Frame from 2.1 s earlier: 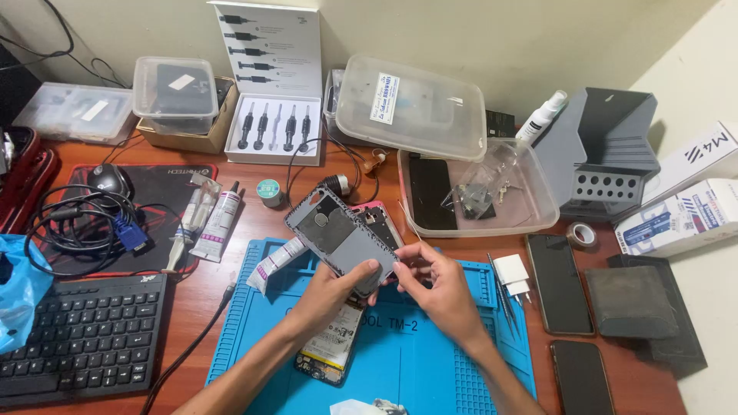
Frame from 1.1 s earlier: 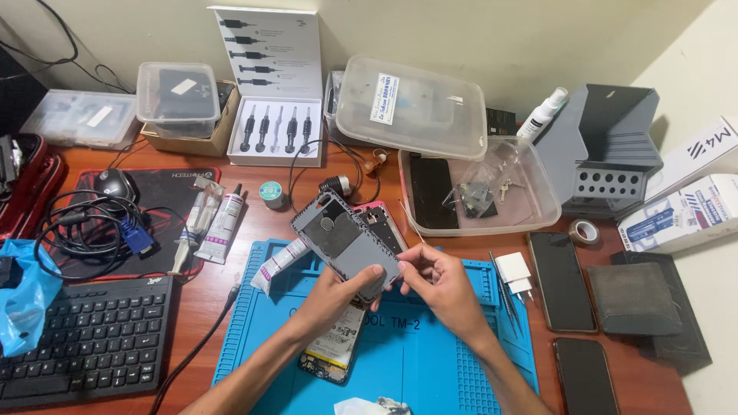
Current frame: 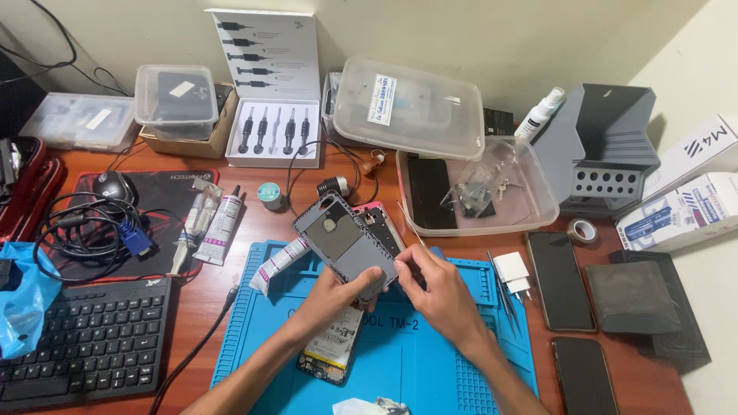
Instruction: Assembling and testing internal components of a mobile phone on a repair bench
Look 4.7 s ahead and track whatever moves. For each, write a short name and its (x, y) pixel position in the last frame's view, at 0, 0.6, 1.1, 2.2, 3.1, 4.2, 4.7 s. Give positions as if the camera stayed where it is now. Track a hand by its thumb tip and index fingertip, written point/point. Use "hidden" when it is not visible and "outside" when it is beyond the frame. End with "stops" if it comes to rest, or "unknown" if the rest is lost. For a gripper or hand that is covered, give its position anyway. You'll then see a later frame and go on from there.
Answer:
grey phone back cover: (348, 246) (362, 251) (323, 228) (351, 250) (355, 257) stops
left hand: (386, 267)/(381, 297) (386, 270)/(379, 289) (360, 242)/(365, 261) (385, 271)/(390, 282) (388, 278)/(392, 297) (390, 279)/(397, 290) (393, 281)/(395, 298)
right hand: (397, 265)/(393, 270) (399, 282)/(401, 285) (387, 283)/(403, 304) (402, 251)/(395, 269) (392, 265)/(395, 278) stops

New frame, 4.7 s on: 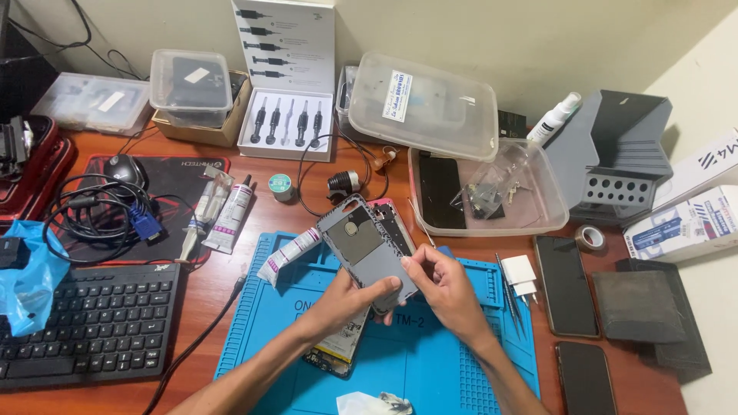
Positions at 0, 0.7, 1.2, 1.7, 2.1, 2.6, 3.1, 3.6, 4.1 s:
left hand: (404, 278)/(405, 295) (394, 263)/(397, 250) (400, 254)/(400, 262) (395, 254)/(398, 261) (391, 251)/(394, 257) (393, 255)/(398, 255) (390, 257)/(396, 254) (394, 261)/(400, 252) (387, 253)/(392, 245)
right hand: (402, 262)/(401, 278) (405, 265)/(402, 265) (408, 266)/(402, 260) (409, 263)/(402, 270) (409, 265)/(400, 269) (410, 267)/(402, 267) (410, 270)/(405, 269) (407, 259)/(407, 273) (403, 272)/(405, 249)

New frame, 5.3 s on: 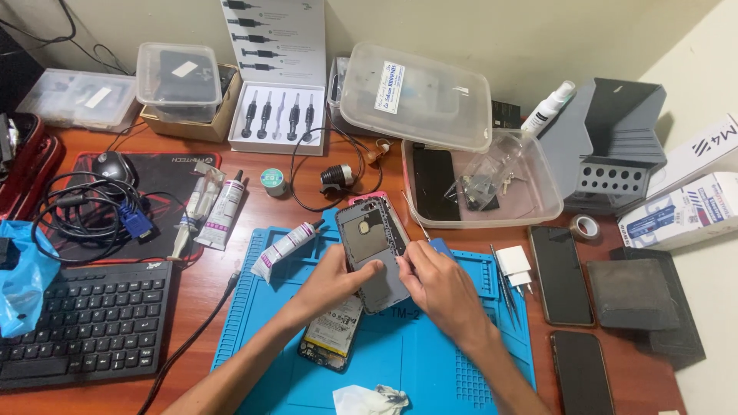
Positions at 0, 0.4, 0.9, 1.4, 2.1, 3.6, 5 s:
grey phone back cover: (372, 256) (368, 254) (356, 238) (373, 256) (373, 258) stops
left hand: (384, 262)/(392, 254) (384, 256)/(388, 245) (380, 242)/(380, 231) (394, 261)/(398, 248) (394, 259)/(398, 254) (393, 262)/(399, 254) (396, 263)/(400, 260)
right hand: (399, 261)/(404, 273) (396, 259)/(407, 276) (398, 248)/(402, 248) (399, 251)/(400, 267) (394, 255)/(392, 266) (402, 262)/(395, 260) (400, 254)/(397, 269)

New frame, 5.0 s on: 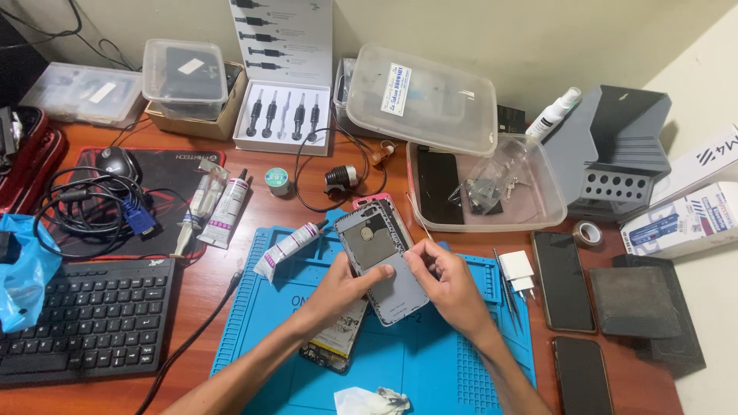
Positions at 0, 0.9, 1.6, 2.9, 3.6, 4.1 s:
grey phone back cover: (382, 263) (376, 270) (364, 256) (382, 277) (387, 281) (379, 271)
left hand: (400, 265)/(404, 262) (391, 255)/(395, 261) (379, 243)/(379, 231) (392, 266)/(401, 245) (393, 270)/(404, 252) (392, 259)/(398, 255)
right hand: (405, 257)/(401, 272) (396, 264)/(399, 273) (398, 259)/(401, 251) (395, 257)/(399, 279) (396, 253)/(404, 281) (397, 266)/(392, 269)

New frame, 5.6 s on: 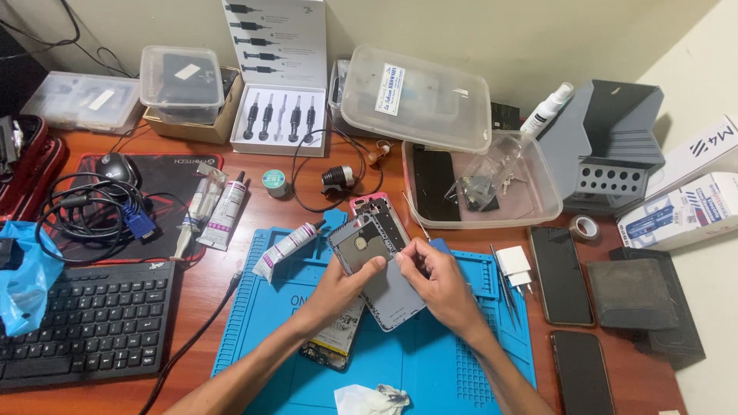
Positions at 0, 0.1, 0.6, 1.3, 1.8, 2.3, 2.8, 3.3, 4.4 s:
grey phone back cover: (376, 271) (378, 273) (375, 269) (372, 268) (375, 270) (377, 273) (364, 258) (363, 256) (359, 254)
left hand: (388, 264)/(391, 241) (390, 263)/(394, 242) (385, 263)/(389, 246) (382, 261)/(385, 241) (385, 262)/(389, 245) (385, 263)/(392, 247) (375, 246)/(373, 230) (371, 242)/(376, 229) (373, 243)/(365, 224)

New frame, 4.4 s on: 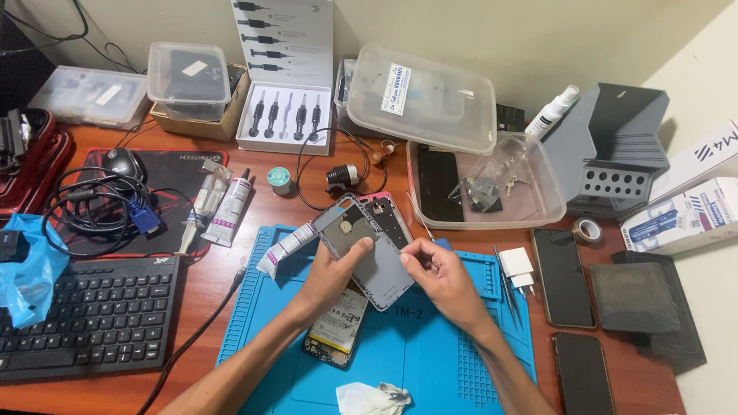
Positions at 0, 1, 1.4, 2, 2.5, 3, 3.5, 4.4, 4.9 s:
grey phone back cover: (363, 252) (378, 267) (381, 271) (381, 273) (386, 279) (384, 276) (384, 276) (391, 282) (392, 285)
left hand: (377, 242)/(370, 222) (391, 257)/(395, 239) (389, 257)/(397, 245) (382, 252)/(395, 252) (385, 259)/(399, 254) (386, 255)/(396, 256) (389, 253)/(399, 260) (395, 259)/(405, 262) (397, 262)/(405, 271)
right hand: (396, 259)/(390, 266) (398, 263)/(394, 248) (400, 263)/(394, 249) (400, 267)/(393, 252) (398, 259)/(392, 265) (397, 262)/(393, 262) (397, 261)/(392, 262) (400, 255)/(397, 270) (399, 252)/(400, 273)

